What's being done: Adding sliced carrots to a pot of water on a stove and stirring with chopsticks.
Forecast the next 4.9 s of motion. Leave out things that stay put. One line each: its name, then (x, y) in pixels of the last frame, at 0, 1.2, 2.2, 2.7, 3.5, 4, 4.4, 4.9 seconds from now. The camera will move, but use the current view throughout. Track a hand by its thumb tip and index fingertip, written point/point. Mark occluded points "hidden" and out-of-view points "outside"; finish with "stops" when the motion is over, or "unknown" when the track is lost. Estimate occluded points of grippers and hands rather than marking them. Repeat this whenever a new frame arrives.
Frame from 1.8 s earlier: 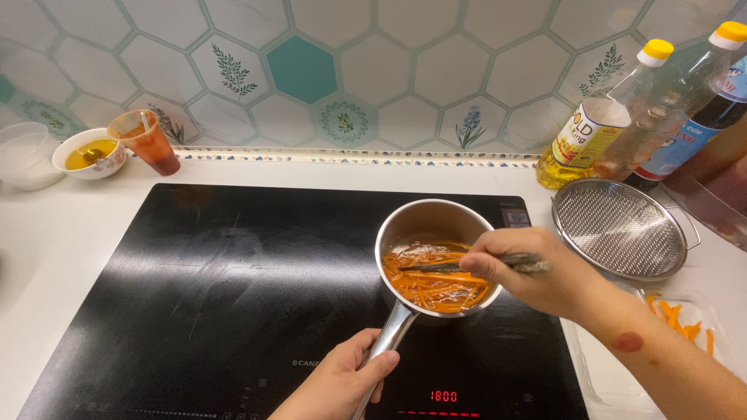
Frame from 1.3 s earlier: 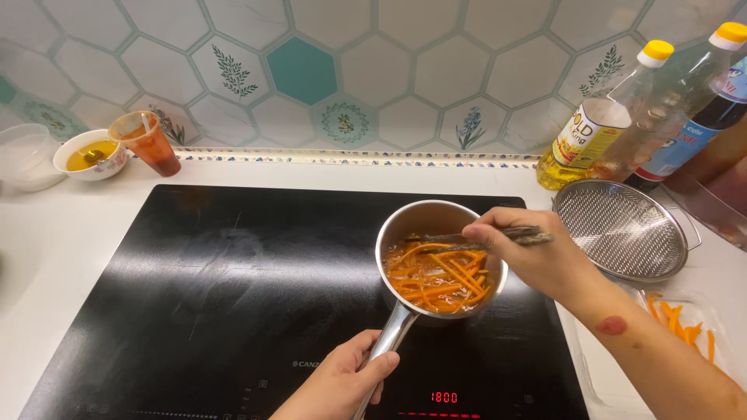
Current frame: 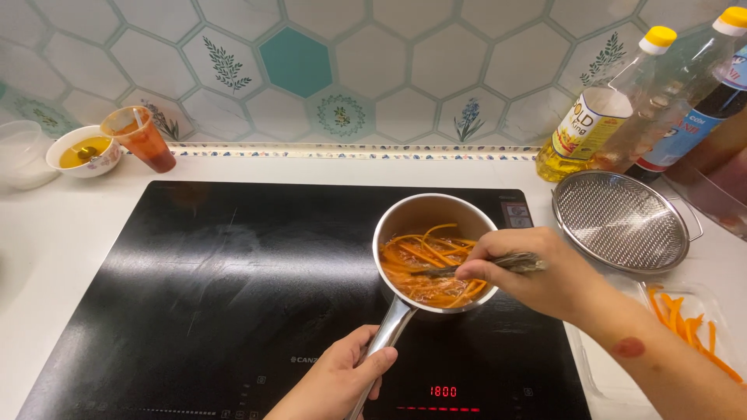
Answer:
pair of dark chopsticks: (476, 267) (497, 228) (481, 246) (486, 252) (493, 245) (467, 259) (469, 245) (463, 262)
right hand: (466, 270)/(470, 263) (485, 219)/(483, 222) (476, 241)/(483, 239) (478, 227)/(493, 240) (481, 219)/(486, 234) (471, 248)/(470, 249) (464, 245)/(463, 241) (455, 266)/(456, 260)

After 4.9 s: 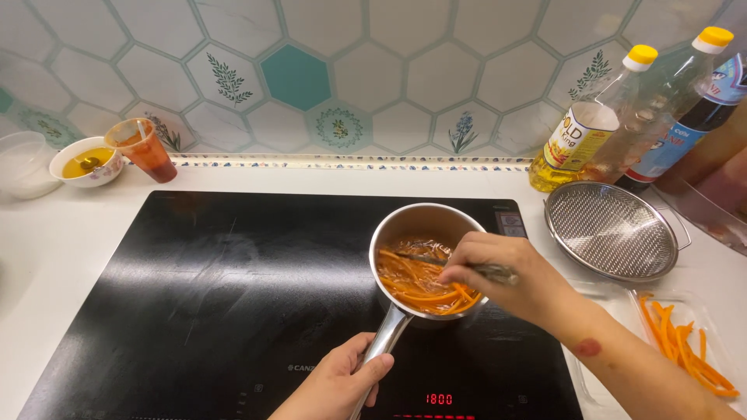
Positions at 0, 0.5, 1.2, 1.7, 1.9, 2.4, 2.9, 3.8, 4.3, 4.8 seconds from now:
pair of dark chopsticks: (459, 267) (476, 257) (497, 232) (496, 246) (506, 241) (511, 240) (507, 238) (475, 257) (471, 255) (496, 241)
right hand: (451, 272)/(452, 266) (470, 258)/(473, 255) (483, 220)/(486, 224) (476, 214)/(489, 235) (499, 203)/(501, 233) (502, 223)/(499, 230) (498, 216)/(494, 227) (467, 234)/(467, 249) (474, 231)/(465, 248) (501, 215)/(493, 232)

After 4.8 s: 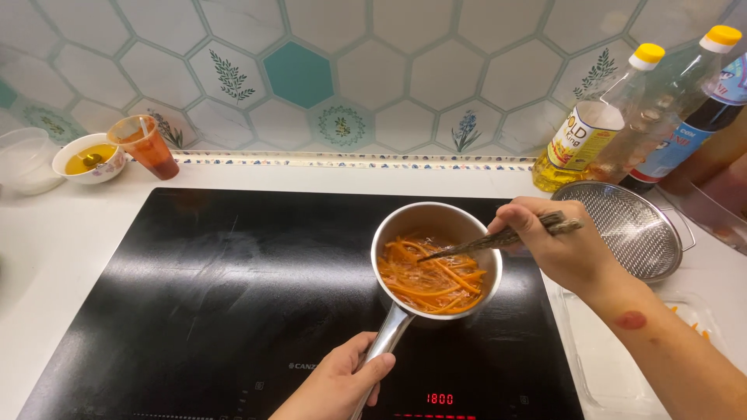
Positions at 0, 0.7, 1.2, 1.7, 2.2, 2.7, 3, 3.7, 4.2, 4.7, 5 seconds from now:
pair of dark chopsticks: (500, 239) (503, 254) (513, 245) (477, 289) (494, 264) (492, 305) (516, 272) (540, 221) (546, 241) (511, 264) (497, 281)
bunch of wet carrot strips: (432, 278) (430, 277) (429, 280) (421, 266) (426, 272) (426, 269) (423, 266) (428, 272) (430, 273) (433, 266) (434, 266)
right hand: (505, 213)/(496, 229) (484, 237)/(490, 236) (515, 224)/(502, 233) (467, 286)/(473, 286) (489, 242)/(480, 254) (470, 324)/(485, 317) (530, 241)/(513, 268) (588, 168)/(552, 213) (538, 209)/(537, 229) (505, 267)/(504, 262) (481, 278)/(485, 275)

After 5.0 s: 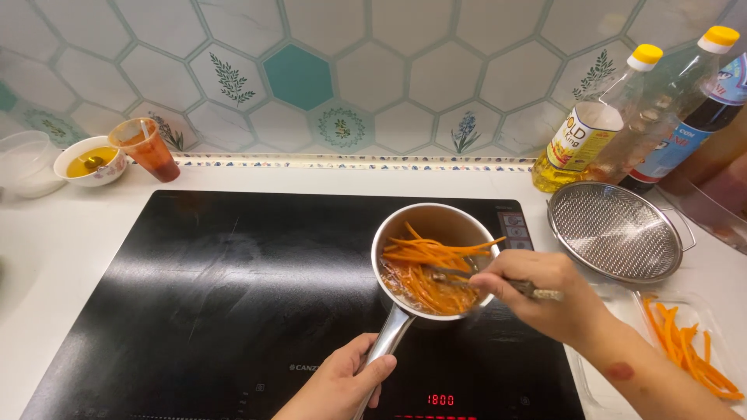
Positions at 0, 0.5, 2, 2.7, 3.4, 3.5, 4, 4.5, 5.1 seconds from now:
pair of dark chopsticks: (496, 283) (518, 262) (486, 278) (513, 253) (502, 281) (515, 267) (479, 272) (521, 261) (513, 257)
right hand: (480, 281)/(484, 278) (503, 241)/(510, 253) (469, 270)/(474, 270) (515, 240)/(513, 246) (500, 272)/(500, 273) (512, 257)/(511, 259) (477, 273)/(479, 271) (522, 246)/(518, 250) (507, 245)/(512, 253)

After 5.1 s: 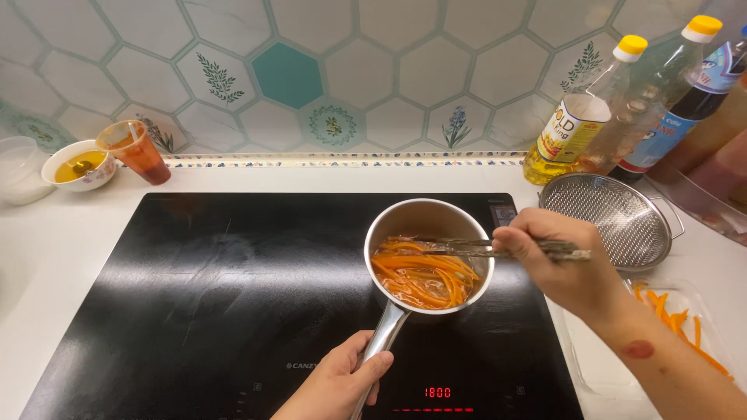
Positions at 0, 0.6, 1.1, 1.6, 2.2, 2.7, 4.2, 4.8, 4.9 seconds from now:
pair of dark chopsticks: (504, 249) (496, 274) (506, 271) (516, 238) (471, 257) (477, 269) (509, 247) (490, 250) (490, 257)
right hand: (498, 237)/(503, 244) (484, 258)/(501, 267) (497, 270)/(500, 269) (497, 227)/(504, 232) (466, 258)/(464, 255) (469, 269)/(472, 267) (504, 229)/(510, 246) (487, 242)/(491, 244) (487, 247)/(491, 246)

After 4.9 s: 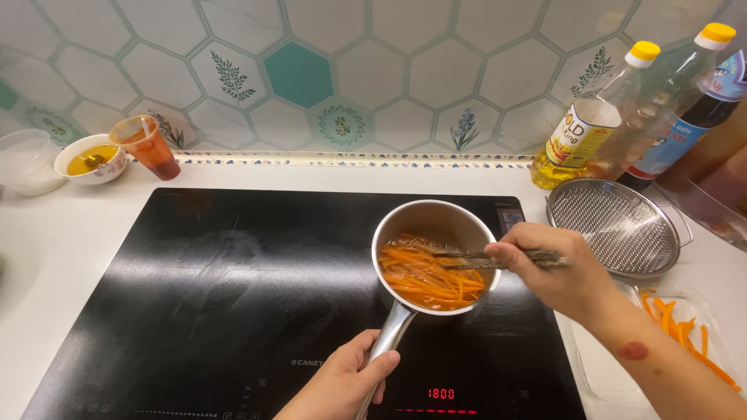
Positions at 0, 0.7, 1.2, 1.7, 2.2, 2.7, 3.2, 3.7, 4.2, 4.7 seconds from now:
pair of dark chopsticks: (500, 259) (517, 248) (522, 262) (516, 255) (507, 265) (477, 255) (481, 250) (481, 252) (509, 242) (513, 254)
left hand: (398, 358)/(400, 354) (398, 359)/(402, 356) (397, 359)/(401, 355) (398, 358)/(400, 355) (397, 359)/(401, 353) (400, 359)/(402, 356) (398, 359)/(401, 354) (398, 358)/(400, 358) (397, 355)/(401, 354) (387, 333)/(398, 353)
right hand: (496, 248)/(501, 248) (517, 233)/(513, 243) (514, 238)/(518, 249) (501, 238)/(512, 245) (495, 247)/(509, 258) (476, 253)/(475, 252) (481, 247)/(481, 249) (477, 253)/(475, 252) (504, 232)/(505, 238) (513, 234)/(511, 246)

